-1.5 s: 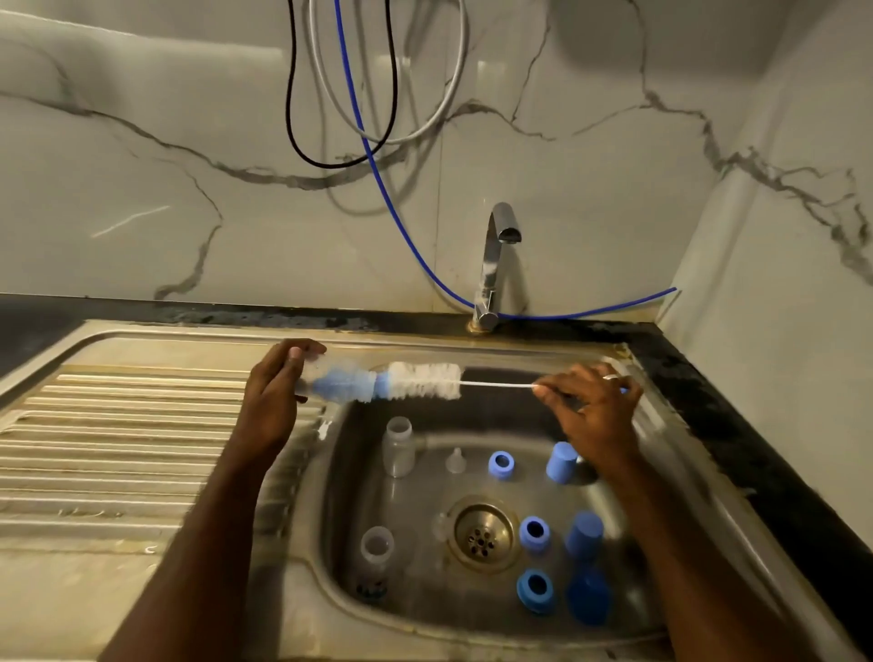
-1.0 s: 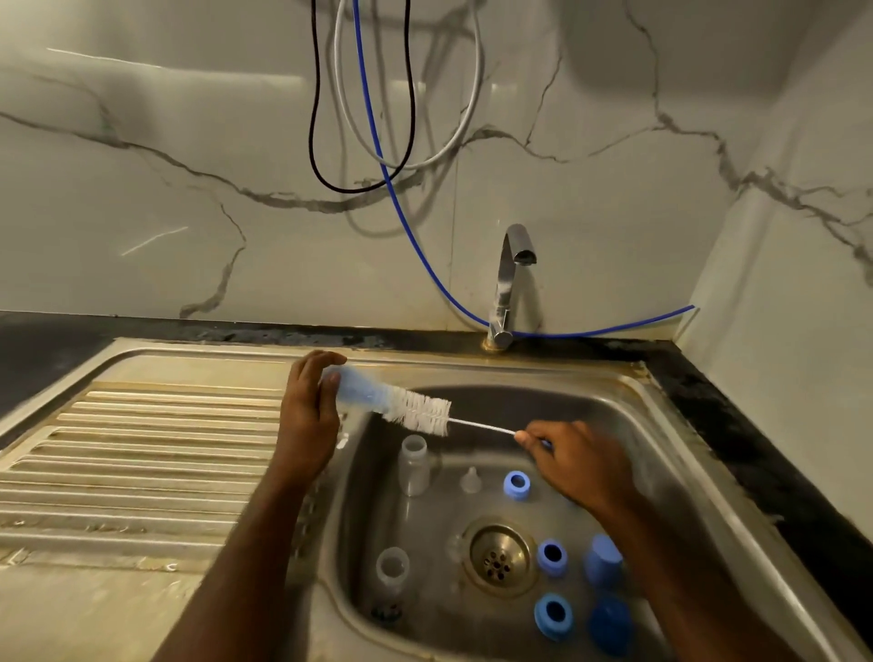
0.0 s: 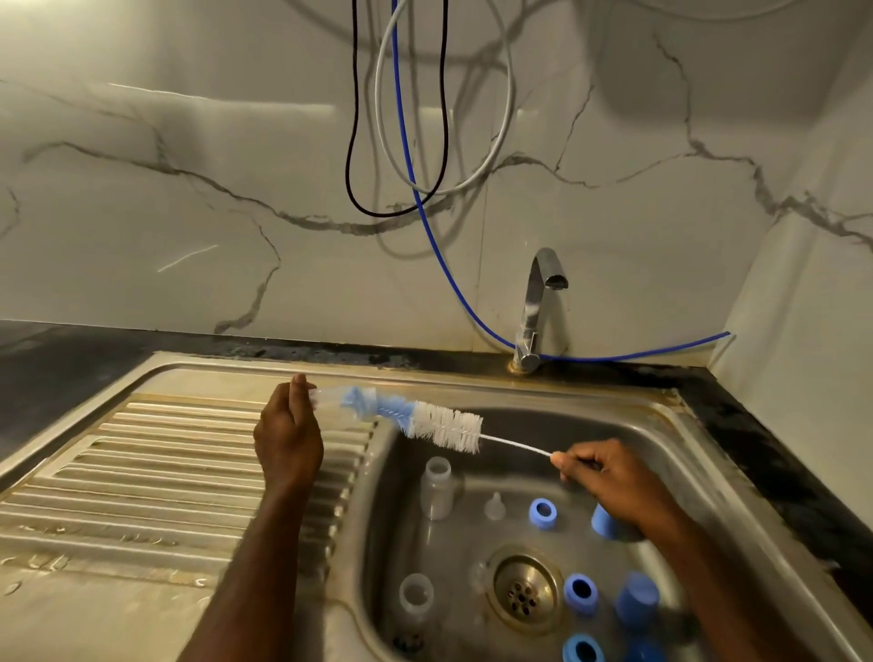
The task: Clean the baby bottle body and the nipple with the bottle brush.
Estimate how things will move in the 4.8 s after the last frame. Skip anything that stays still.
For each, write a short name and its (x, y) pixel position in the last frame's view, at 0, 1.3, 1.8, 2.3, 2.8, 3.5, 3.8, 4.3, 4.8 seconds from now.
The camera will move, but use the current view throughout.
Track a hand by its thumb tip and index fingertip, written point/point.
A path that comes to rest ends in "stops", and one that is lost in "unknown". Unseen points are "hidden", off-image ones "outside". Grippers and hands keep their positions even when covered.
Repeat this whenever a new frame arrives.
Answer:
blue and white bottle brush: (445, 426) (463, 385) (441, 381) (441, 381) (448, 376) (457, 386) (448, 381) (459, 372) (419, 417)
clear baby bottle body: (331, 401) (411, 405) (429, 418) (404, 399) (428, 415) (410, 411) (412, 408) (426, 408) (439, 403)
left hand: (292, 377)/(313, 391) (425, 414)/(409, 393) (447, 435)/(425, 395) (390, 421)/(391, 377) (406, 396)/(423, 418) (393, 402)/(433, 434) (394, 404)/(437, 432) (408, 404)/(448, 429) (421, 410)/(448, 417)
right hand: (553, 454)/(560, 477) (558, 456)/(551, 459) (539, 452)/(530, 456) (540, 457)/(532, 467) (546, 449)/(537, 450) (566, 447)/(553, 439) (552, 445)/(542, 441) (551, 450)/(538, 449) (535, 461)/(525, 471)

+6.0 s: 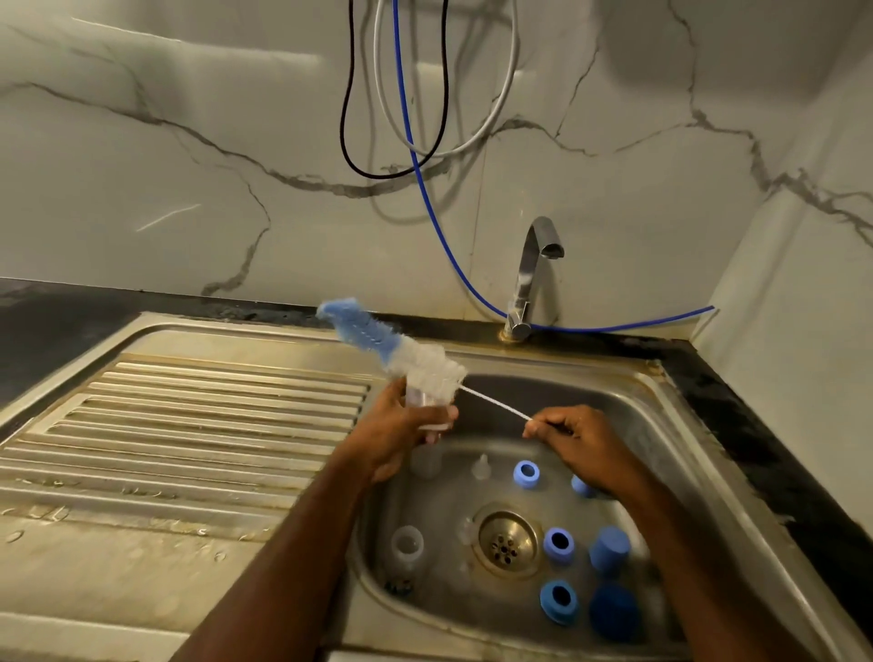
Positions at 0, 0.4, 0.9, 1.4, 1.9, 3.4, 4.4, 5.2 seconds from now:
blue and white bottle brush: (426, 367) (440, 333) (426, 354) (437, 344) (457, 350) (432, 362) (412, 368) (436, 358)
clear baby bottle body: (430, 400) (432, 386) (417, 389) (438, 382) (441, 382) (429, 376) (414, 375) (421, 372)
left hand: (457, 413)/(441, 380) (422, 381)/(442, 376) (432, 380)/(433, 368) (427, 377)/(435, 366) (436, 382)/(445, 375) (412, 371)/(431, 363) (393, 365)/(420, 364) (397, 365)/(426, 366)
right hand: (529, 425)/(519, 434) (528, 412)/(517, 414) (525, 409)/(527, 432) (528, 407)/(546, 437) (546, 404)/(565, 433) (532, 409)/(549, 438) (519, 408)/(530, 431) (531, 408)/(540, 433)

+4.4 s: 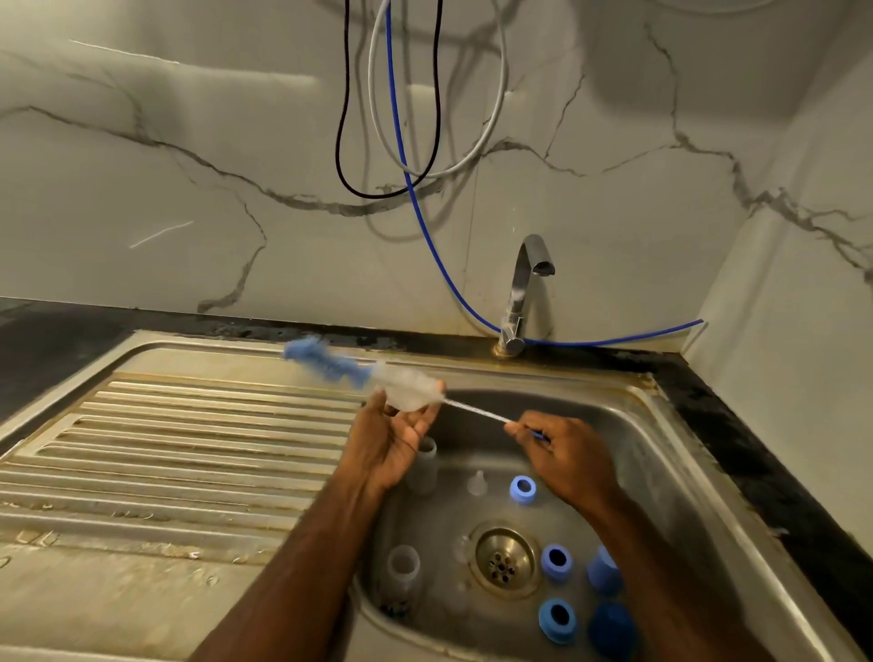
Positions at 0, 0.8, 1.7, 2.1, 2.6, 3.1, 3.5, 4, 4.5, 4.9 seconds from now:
blue and white bottle brush: (406, 385) (430, 375) (462, 368) (470, 377) (466, 387) (471, 381) (464, 376) (457, 351) (441, 357) (440, 356)
clear baby bottle body: (409, 392) (415, 389) (444, 437) (452, 487) (420, 533) (420, 527) (421, 522) stops
clear bottle nipple: (462, 547) (462, 547) (462, 547) (462, 547) (462, 547) (484, 525) (501, 506) (456, 400) (444, 380) (442, 388)
left hand: (388, 382)/(415, 380) (392, 382)/(421, 382) (462, 443)/(446, 395) (443, 528)/(458, 468) (419, 535)/(438, 470) (466, 540)/(484, 518) (493, 495)/(501, 486) (441, 412)/(442, 394) (438, 387)/(446, 385) (454, 397)/(444, 392)
right hand: (513, 423)/(525, 446) (525, 424)/(535, 448) (552, 424)/(569, 452) (556, 432)/(574, 461) (554, 438)/(570, 469) (557, 433)/(575, 462) (550, 428)/(563, 455) (530, 423)/(530, 455) (517, 429)/(521, 465) (507, 437)/(517, 473)

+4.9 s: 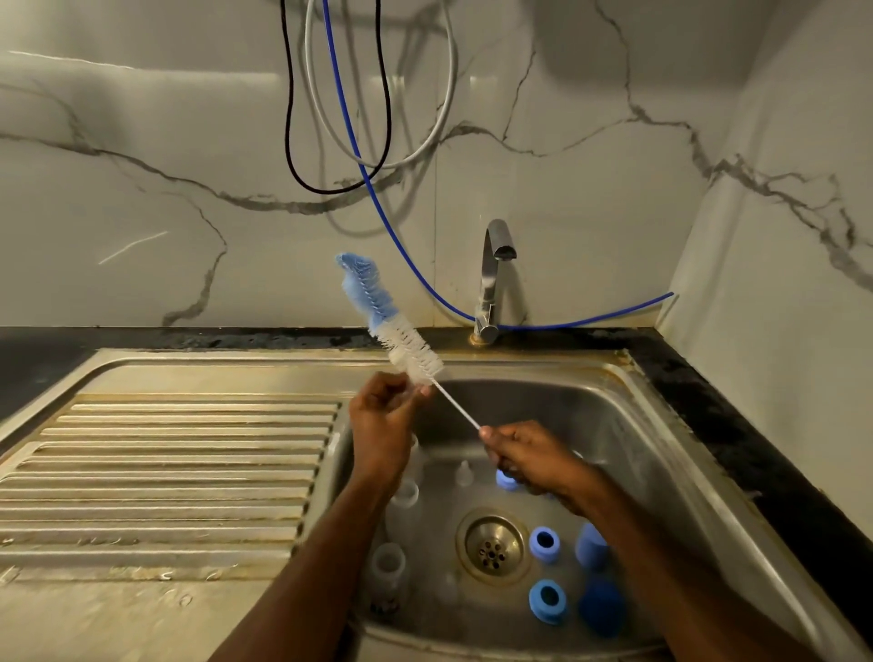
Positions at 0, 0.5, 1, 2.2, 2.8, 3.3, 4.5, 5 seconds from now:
blue and white bottle brush: (409, 349) (408, 350) (408, 354) (405, 360) (408, 355) (402, 351) (424, 361) (403, 343)
clear bottle nipple: (413, 382) (412, 380) (414, 380) (403, 383) (385, 375) (418, 384) (403, 391) (417, 380)
left hand: (426, 390)/(416, 386) (416, 385)/(415, 379) (409, 383)/(418, 384) (411, 383)/(407, 374) (391, 380)/(387, 366) (422, 389)/(428, 386) (403, 388)/(404, 385) (420, 387)/(416, 385)
right hand: (483, 426)/(495, 461) (475, 435)/(489, 470) (478, 436)/(492, 472) (471, 443)/(482, 477) (487, 427)/(506, 460) (484, 423)/(504, 455) (512, 418)/(534, 446) (479, 416)/(499, 444)

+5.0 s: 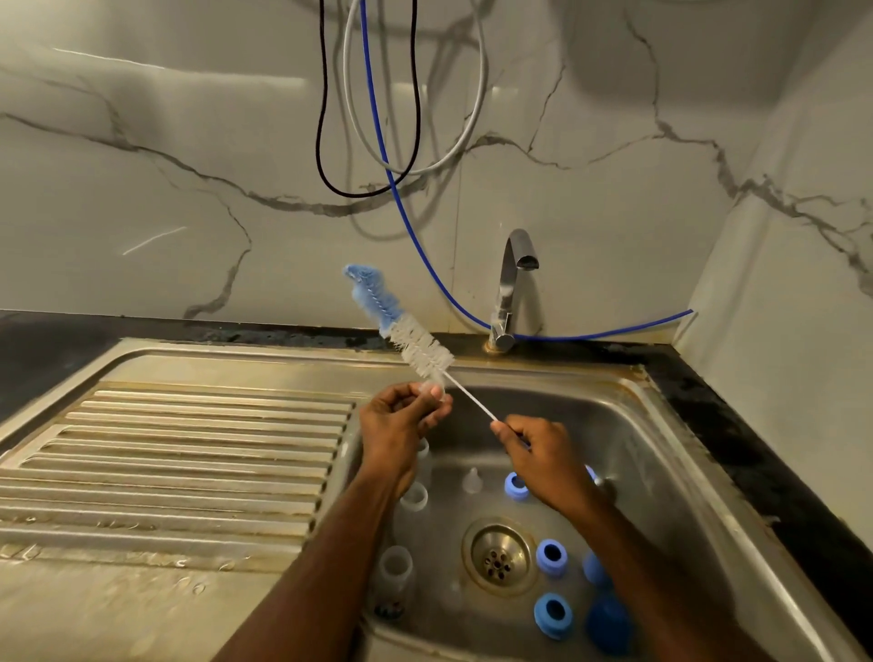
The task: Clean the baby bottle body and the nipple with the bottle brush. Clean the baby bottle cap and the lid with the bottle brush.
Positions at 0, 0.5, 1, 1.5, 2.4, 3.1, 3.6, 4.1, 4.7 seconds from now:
blue and white bottle brush: (420, 347) (421, 363) (411, 343) (422, 351) (432, 354) (444, 366) (472, 377) (471, 383) (487, 373)
clear bottle nipple: (434, 385) (411, 385) (433, 392) (430, 386) (410, 378) (412, 384) (478, 498) hidden hidden
left hand: (436, 392)/(432, 389) (419, 390)/(409, 376) (431, 395)/(436, 384) (424, 393)/(427, 383) (407, 382)/(406, 377) (411, 391)/(407, 379) (471, 500)/(478, 485) (461, 532)/(474, 524) (536, 558)/(555, 525)
right hand: (493, 423)/(511, 453) (504, 430)/(524, 461) (485, 428)/(499, 464) (493, 429)/(509, 462) (513, 424)/(528, 456) (524, 434)/(543, 466) (547, 438)/(567, 469) (548, 438)/(569, 467) (557, 433)/(580, 463)

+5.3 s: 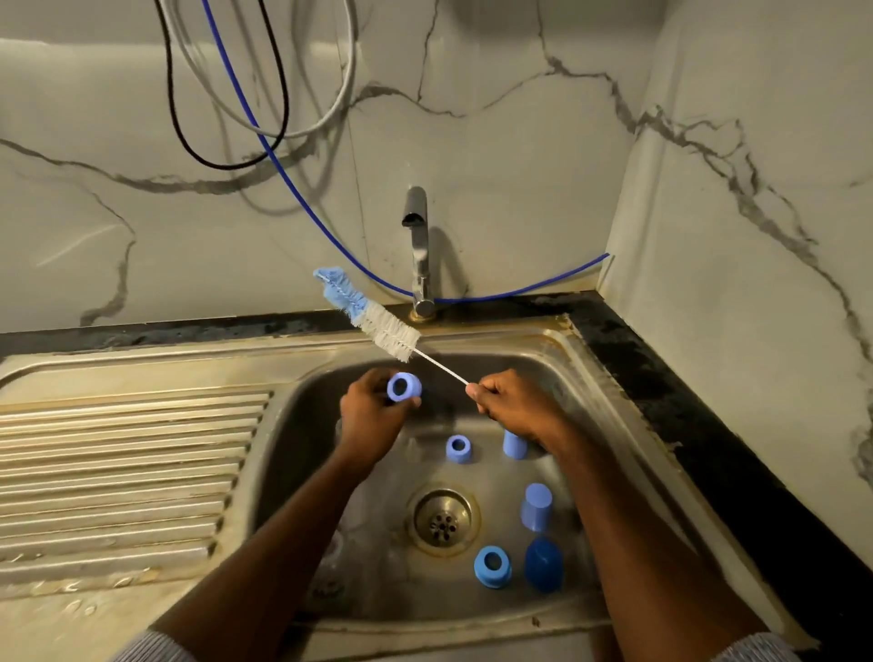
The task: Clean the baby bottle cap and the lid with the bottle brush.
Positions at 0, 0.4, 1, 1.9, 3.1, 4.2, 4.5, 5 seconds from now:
blue and white bottle brush: (387, 330) (347, 357) (337, 331) (361, 338) (353, 317) (342, 338) (333, 334) (329, 325)
lavender-blue bottle ring cap: (404, 388) (343, 381) (345, 363) (326, 358) (332, 352) (326, 364) (349, 368) (353, 353)
left hand: (418, 404)/(406, 381) (366, 388)/(345, 367) (366, 375)/(342, 353) (350, 369)/(330, 347) (321, 352)/(343, 350) (331, 355)/(340, 364) (358, 365)/(357, 366) (335, 352)/(360, 347)
right hand: (469, 386)/(485, 413) (442, 403)/(465, 429) (427, 387)/(444, 417) (446, 395)/(464, 422) (433, 381)/(451, 412) (435, 384)/(460, 409) (432, 383)/(454, 407) (425, 381)/(446, 406)

